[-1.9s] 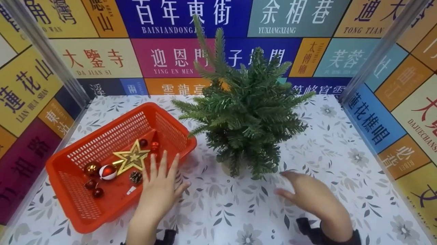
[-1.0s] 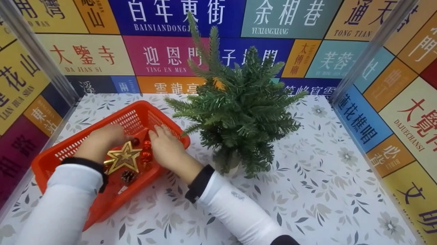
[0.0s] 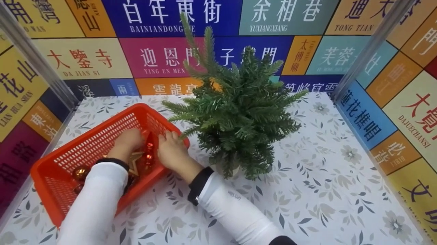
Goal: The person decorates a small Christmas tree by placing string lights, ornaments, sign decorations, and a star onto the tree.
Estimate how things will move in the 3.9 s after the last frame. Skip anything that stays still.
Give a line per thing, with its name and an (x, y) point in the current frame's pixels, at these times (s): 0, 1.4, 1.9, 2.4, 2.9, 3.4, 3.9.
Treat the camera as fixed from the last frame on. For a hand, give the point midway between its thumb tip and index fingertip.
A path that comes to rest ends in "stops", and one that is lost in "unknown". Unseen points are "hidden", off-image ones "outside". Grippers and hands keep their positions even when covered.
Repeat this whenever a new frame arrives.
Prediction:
thin wire string lights: hidden (151, 148) (154, 138) (153, 129) (157, 132) (143, 129) (119, 141)
left hand: (151, 135) (159, 147) (162, 136) (164, 121) (174, 118) (145, 101) (120, 103)
right hand: (165, 138) (171, 128) (158, 138) (157, 136) (150, 141) (154, 143) (140, 150)

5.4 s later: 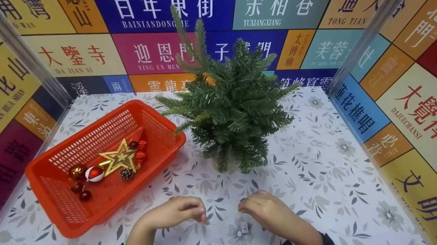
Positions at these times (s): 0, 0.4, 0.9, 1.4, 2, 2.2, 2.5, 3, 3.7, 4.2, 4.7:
thin wire string lights: (225, 216) (225, 215) (223, 209) (225, 202) (226, 199) (226, 198) (228, 196) (231, 192) (236, 188) (240, 185) (233, 186)
left hand: (208, 211) (209, 203) (204, 197) (205, 201) (212, 204) (214, 204) (217, 204) (213, 205) (211, 200) (222, 181) (221, 186)
right hand: (243, 207) (243, 206) (252, 200) (252, 194) (246, 187) (246, 185) (246, 183) (253, 174) (261, 171) (249, 181) (250, 182)

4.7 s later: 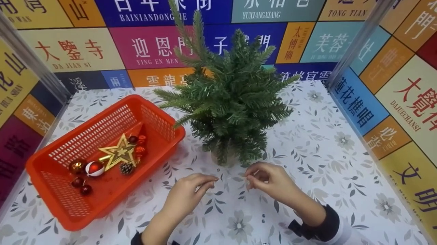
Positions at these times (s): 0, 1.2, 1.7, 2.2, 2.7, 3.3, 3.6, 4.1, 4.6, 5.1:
thin wire string lights: (232, 178) (224, 175) (249, 176) (270, 188) (270, 183) (264, 185) (245, 200) (242, 187) (222, 173) (215, 169)
left hand: (220, 179) (199, 171) (219, 178) (272, 228) (263, 226) (254, 215) (249, 210) (231, 188) (196, 160) (181, 149)
right hand: (249, 174) (257, 173) (269, 162) (281, 146) (288, 146) (288, 146) (259, 177) (258, 183) (258, 175) (260, 179)

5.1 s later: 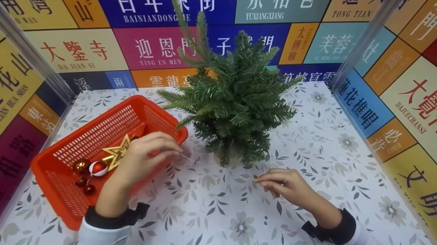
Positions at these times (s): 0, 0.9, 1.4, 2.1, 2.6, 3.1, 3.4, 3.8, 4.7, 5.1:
thin wire string lights: (217, 170) (210, 145) (216, 136) (215, 133) (218, 137) (221, 139) (221, 141) (222, 141) (212, 134) (212, 131)
left hand: (184, 150) (174, 100) (173, 87) (171, 83) (176, 119) (211, 143) (206, 145) (204, 148) (158, 92) (163, 77)
right hand: (263, 181) (260, 173) (254, 170) (256, 165) stops

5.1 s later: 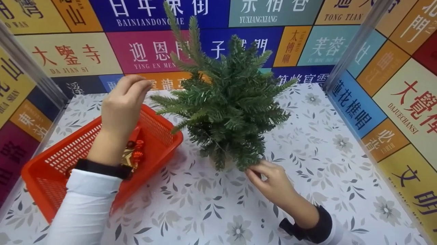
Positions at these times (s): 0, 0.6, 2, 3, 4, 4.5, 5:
thin wire string lights: (206, 135) (207, 134) (226, 139) (236, 140) (238, 141) (242, 145) (255, 145)
left hand: (157, 80) (167, 91) (229, 176) (270, 173) (228, 172) unknown
right hand: (250, 167) (255, 167) (279, 148) (282, 141) (281, 140) (279, 145) (285, 143)

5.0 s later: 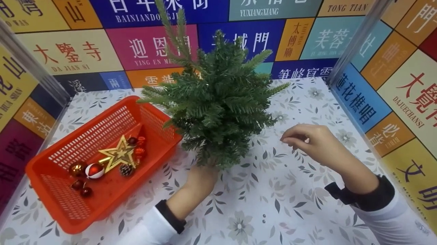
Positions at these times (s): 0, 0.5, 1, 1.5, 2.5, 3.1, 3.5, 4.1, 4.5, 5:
thin wire string lights: (256, 141) (258, 146) (259, 150) (260, 160) (261, 157) (260, 172) (255, 168) (239, 156) (229, 155) (230, 157)
right hand: (286, 138) (284, 140) (284, 139) (284, 136) (290, 135) (296, 148) (294, 147) (299, 140) (301, 134) (304, 130)

